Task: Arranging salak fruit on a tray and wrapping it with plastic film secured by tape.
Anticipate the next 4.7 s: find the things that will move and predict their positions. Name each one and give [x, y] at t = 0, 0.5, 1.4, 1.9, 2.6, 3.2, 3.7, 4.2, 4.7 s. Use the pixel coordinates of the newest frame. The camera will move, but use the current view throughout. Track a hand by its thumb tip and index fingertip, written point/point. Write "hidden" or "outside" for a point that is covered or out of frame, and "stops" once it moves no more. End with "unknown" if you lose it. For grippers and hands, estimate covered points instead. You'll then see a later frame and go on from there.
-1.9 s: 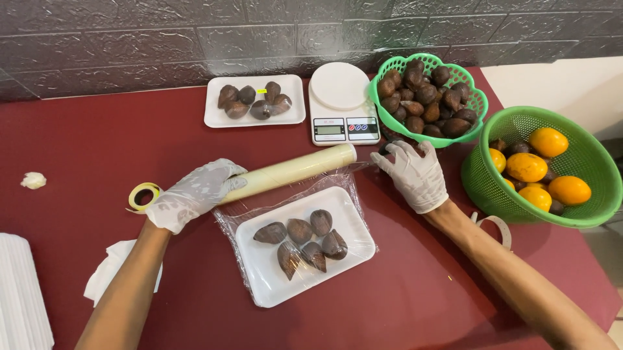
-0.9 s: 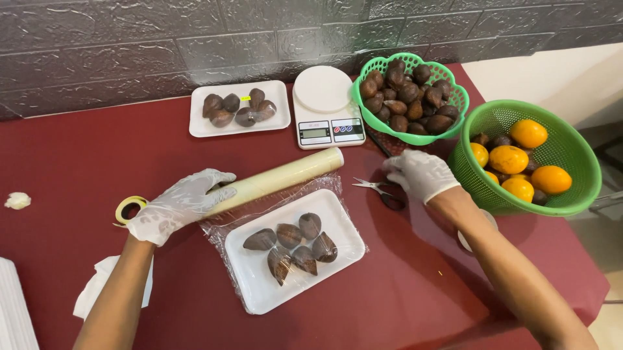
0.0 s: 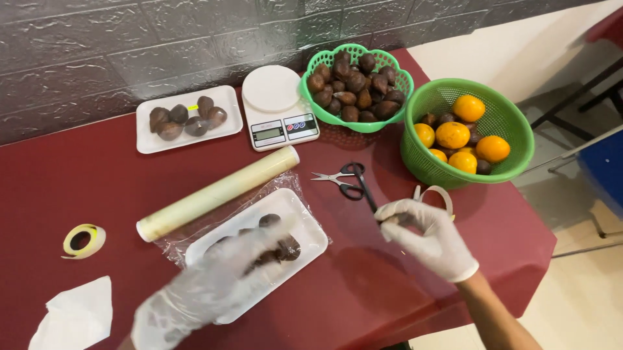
black marker pen: [371, 199] [339, 245] [328, 241] [330, 237] [352, 223] [405, 188] [409, 199] stops
white pen cap: [417, 192] [417, 192] [364, 196] [348, 211] [355, 181] [371, 183] hidden hidden hidden
left hand: [283, 267]/[298, 227] [340, 264]/[342, 245] [320, 266]/[333, 257] [318, 268]/[333, 253] [317, 257]/[329, 242] [203, 209]/[199, 185] stops
right hand: [384, 229]/[380, 221] [377, 247]/[379, 231] [365, 202]/[360, 186] [348, 219]/[347, 203] [355, 195]/[353, 162] [377, 185]/[372, 174] [350, 180]/[342, 170] [362, 190]/[347, 171] [363, 193]/[349, 169]

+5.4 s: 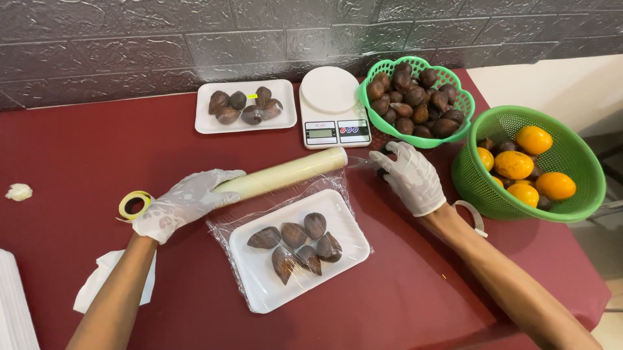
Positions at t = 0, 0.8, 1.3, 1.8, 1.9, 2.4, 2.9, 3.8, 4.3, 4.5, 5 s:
black-handled scissors: [376, 162] [366, 161] [364, 161] [364, 161] [365, 162] [363, 162] [358, 163] stops
right hand: [387, 172]/[372, 152] [370, 155]/[360, 152] [371, 153]/[359, 152] [365, 158]/[364, 153] [365, 159]/[361, 153] [365, 159]/[358, 155] [357, 159]/[358, 158] [361, 156]/[354, 156] [359, 159]/[352, 157] [369, 162]/[355, 156] [366, 157]/[353, 158]

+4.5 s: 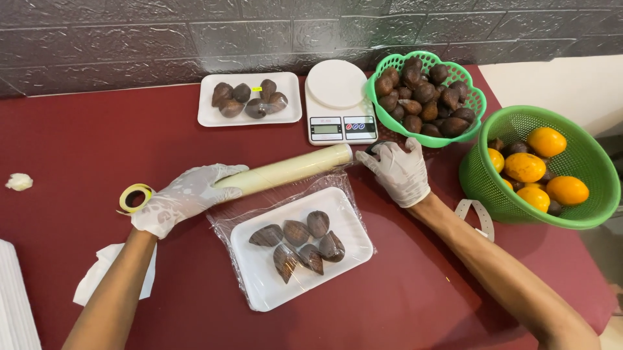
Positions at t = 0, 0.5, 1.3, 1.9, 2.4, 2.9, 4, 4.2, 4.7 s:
black-handled scissors: [363, 159] [361, 159] [357, 160] [352, 162] [346, 163] [343, 162] [338, 164] stops
right hand: [376, 160]/[362, 153] [372, 155]/[360, 156] [369, 155]/[351, 155] [366, 164]/[348, 159] [361, 165]/[345, 162] [357, 164]/[344, 161] [347, 165]/[340, 163] [345, 165]/[344, 161] [337, 166]/[343, 164]

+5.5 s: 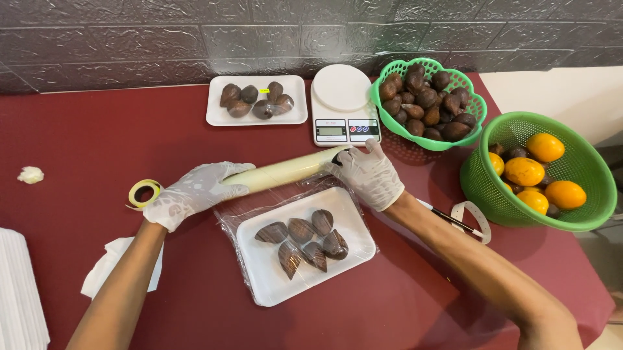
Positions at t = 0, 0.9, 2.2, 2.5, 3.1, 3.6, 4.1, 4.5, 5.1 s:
black-handled scissors: [331, 166] [325, 167] [308, 169] [304, 170] [301, 171] [296, 171] [290, 173] [278, 178] [272, 178]
left hand: [255, 192]/[252, 168] [255, 190]/[251, 167] [256, 191]/[251, 167] [255, 190]/[250, 167] [255, 189]/[252, 166] [254, 187]/[251, 167] [252, 183]/[250, 166] [252, 184]/[251, 167] [247, 178]/[250, 168]
right hand: [334, 170]/[338, 167] [325, 173]/[335, 168] [308, 172]/[320, 168] [302, 174]/[316, 169] [298, 177]/[315, 172] [293, 177]/[310, 171] [289, 178]/[304, 171] [278, 179]/[290, 174] [272, 181]/[284, 176]

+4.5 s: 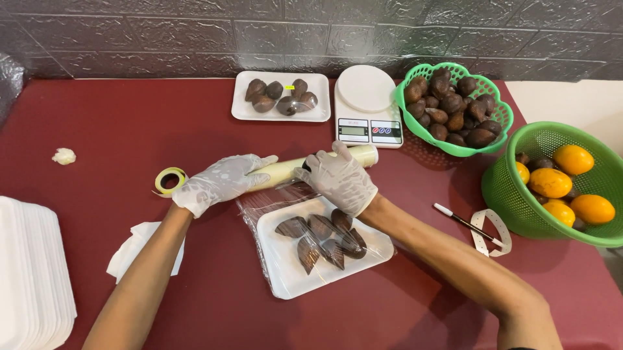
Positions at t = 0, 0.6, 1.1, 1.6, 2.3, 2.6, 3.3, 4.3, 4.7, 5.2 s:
black-handled scissors: [300, 174] [291, 174] [278, 175] [260, 177] [253, 178] [240, 181] [246, 181] [240, 180] [236, 186] [288, 165]
left hand: [275, 178]/[273, 162] [270, 171]/[272, 163] [270, 166]/[272, 168] [271, 169]/[272, 171] [270, 166]/[271, 169] [266, 165]/[268, 167] [265, 164]/[268, 165] [265, 165]/[268, 164] [266, 165]/[268, 163] [270, 164]/[266, 161]
right hand: [300, 175]/[312, 171] [294, 176]/[307, 172] [289, 178]/[303, 173] [272, 179]/[285, 176] [274, 180]/[281, 177] [264, 178]/[273, 177] [276, 180]/[277, 176] [267, 182]/[272, 182] [260, 182]/[268, 183] [318, 168]/[307, 157]

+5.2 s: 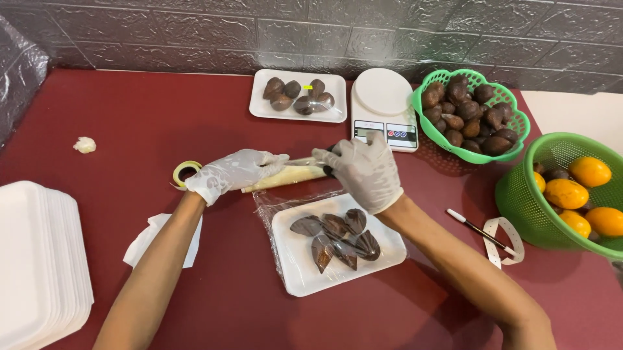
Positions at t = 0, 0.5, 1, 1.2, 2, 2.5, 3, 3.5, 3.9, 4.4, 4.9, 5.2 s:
roll of plastic film: [314, 170] [296, 160] [237, 139] [236, 140] [238, 148] stops
black-handled scissors: [321, 161] [408, 175] [422, 191] [422, 191] [446, 196] stops
white foam tray of salak fruit: [337, 243] [337, 243] [337, 243] [337, 243] [338, 241] [337, 242] [338, 241] [337, 242] [337, 241] [333, 241] [321, 246] [321, 246]
left hand: [288, 162]/[282, 159] [269, 167]/[267, 147] [204, 144]/[211, 123] [205, 151]/[213, 128] [286, 206]/[280, 189] [275, 206]/[272, 191] [286, 192]/[288, 185] [283, 207]/[249, 209] [286, 267]/[271, 265] [277, 255]/[263, 238] [270, 192]/[270, 188] [300, 176]/[297, 164]
right hand: [334, 168]/[324, 156] [414, 189]/[412, 168] [429, 205]/[423, 187] [426, 208]/[423, 194] [356, 186]/[358, 179] [360, 188]/[361, 177] [349, 181]/[346, 172] [349, 181]/[350, 174] [387, 192]/[393, 182] [384, 238]/[395, 211] [363, 198]/[358, 190] [321, 184]/[318, 173]

